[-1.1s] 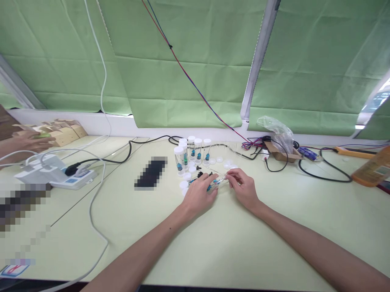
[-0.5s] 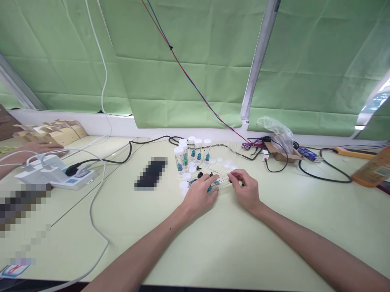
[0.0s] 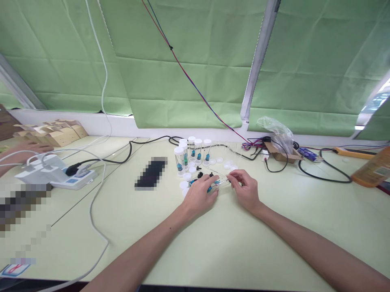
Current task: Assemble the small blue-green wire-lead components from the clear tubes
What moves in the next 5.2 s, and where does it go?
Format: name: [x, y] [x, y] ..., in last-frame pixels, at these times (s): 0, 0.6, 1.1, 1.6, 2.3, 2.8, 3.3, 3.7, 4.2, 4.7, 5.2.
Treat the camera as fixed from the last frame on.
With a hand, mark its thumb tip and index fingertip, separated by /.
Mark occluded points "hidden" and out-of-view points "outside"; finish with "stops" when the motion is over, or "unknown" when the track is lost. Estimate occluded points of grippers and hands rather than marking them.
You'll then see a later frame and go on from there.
clear tube with blue-green component: [218, 184] [217, 184] [217, 184] [217, 184] [217, 183] [218, 183] [223, 184] [228, 181] stops
left hand: [216, 190]/[220, 179] [216, 188]/[220, 177] [217, 188]/[220, 177] [217, 189]/[220, 177] [218, 187]/[220, 176] [221, 188]/[222, 177] [225, 192]/[227, 177] [226, 191]/[226, 182] [223, 192]/[224, 190] [223, 192]/[224, 189] [199, 174]/[200, 173]
right hand: [229, 177]/[230, 176] [230, 178]/[228, 176] [230, 178]/[228, 176] [231, 177]/[228, 176] [232, 177]/[228, 173] [223, 183]/[223, 171] [226, 183]/[228, 171] [228, 181]/[232, 167] [223, 185]/[223, 172] stops

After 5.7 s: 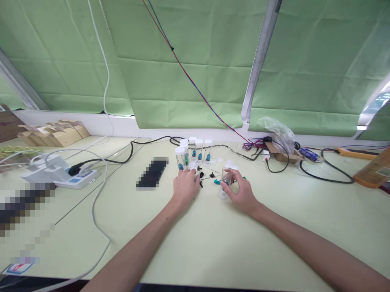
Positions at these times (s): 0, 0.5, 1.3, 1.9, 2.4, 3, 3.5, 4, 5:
white tube cap: hidden hidden hidden hidden [204, 176] [206, 178] [207, 178] [208, 182] [208, 182]
left hand: [199, 175]/[196, 177] [198, 174]/[196, 178] [191, 175]/[195, 175] [195, 170]/[198, 170] [204, 175]/[205, 174] [206, 179]/[208, 177] [203, 179]/[202, 182] [203, 181]/[204, 184] [202, 181]/[203, 181]

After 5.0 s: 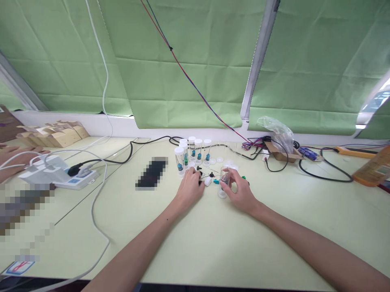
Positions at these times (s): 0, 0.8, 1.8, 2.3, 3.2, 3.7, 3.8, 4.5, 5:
white tube cap: [207, 182] [208, 181] [211, 183] [211, 183] [211, 181] [208, 175] [207, 171] stops
left hand: [202, 181]/[202, 181] [200, 184]/[201, 184] [200, 176]/[203, 179] [200, 175]/[202, 178] [213, 183]/[212, 182] [209, 176]/[208, 178] [209, 173]/[207, 177] [206, 165]/[208, 168] [209, 167]/[211, 175]

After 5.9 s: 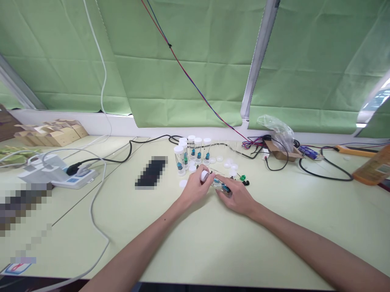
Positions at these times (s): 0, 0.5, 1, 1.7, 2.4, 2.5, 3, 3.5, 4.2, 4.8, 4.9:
right hand: [219, 191]/[214, 176] [219, 190]/[217, 179] [218, 191]/[215, 178] [216, 193]/[214, 180] [216, 195]/[213, 182] stops

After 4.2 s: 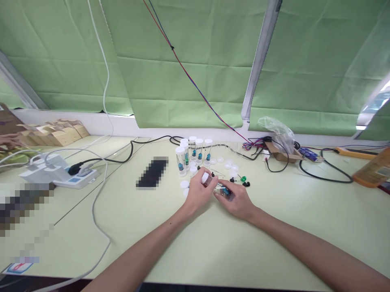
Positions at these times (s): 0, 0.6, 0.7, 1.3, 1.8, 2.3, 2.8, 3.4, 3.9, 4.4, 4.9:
clear tube with blue-green component: [222, 189] [221, 190] [221, 190] [220, 189] [222, 184] [230, 175] [230, 175] [232, 139] [212, 136] [212, 149] [214, 152]
white tube cap: [205, 178] [204, 179] [203, 179] [204, 180] [214, 175] [227, 162] [228, 162] [233, 130] [212, 129] [211, 142] [213, 145]
left hand: [217, 177]/[212, 179] [212, 175]/[210, 181] [212, 175]/[210, 181] [212, 176]/[212, 181] [221, 184]/[213, 166] [231, 201]/[225, 208] [233, 207]/[226, 214] [236, 209]/[228, 218] [233, 209]/[226, 217] stops
right hand: [217, 194]/[216, 183] [216, 195]/[214, 185] [216, 196]/[214, 184] [216, 195]/[215, 184] [219, 189]/[218, 182] [224, 177]/[226, 177] [224, 177]/[227, 178] [222, 147]/[228, 143] [211, 144]/[211, 131] [214, 153]/[212, 145] [214, 154]/[213, 147]

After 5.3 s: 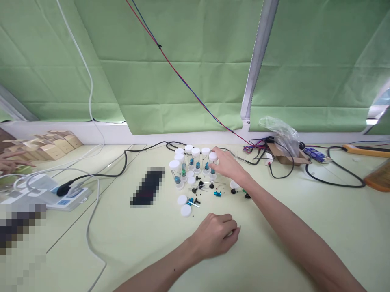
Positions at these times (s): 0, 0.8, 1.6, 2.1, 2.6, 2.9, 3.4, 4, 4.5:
empty clear tube: hidden [221, 165] [220, 164] [222, 162] [204, 197] [204, 203] [209, 202] [222, 205] [223, 205]
left hand: [234, 228]/[229, 238] [235, 230]/[228, 239] [234, 229]/[228, 238] [234, 226]/[229, 236] [212, 200]/[206, 190] [213, 200]/[210, 196] [217, 199]/[216, 191] [224, 209]/[230, 196] [224, 211]/[227, 191]
right hand: [210, 164]/[211, 156] [222, 155]/[210, 151] [221, 153]/[215, 153] [220, 154]/[216, 152] [201, 186]/[203, 191] [200, 191]/[204, 197] [200, 179]/[201, 174] [222, 207]/[220, 197] [222, 204]/[219, 193]

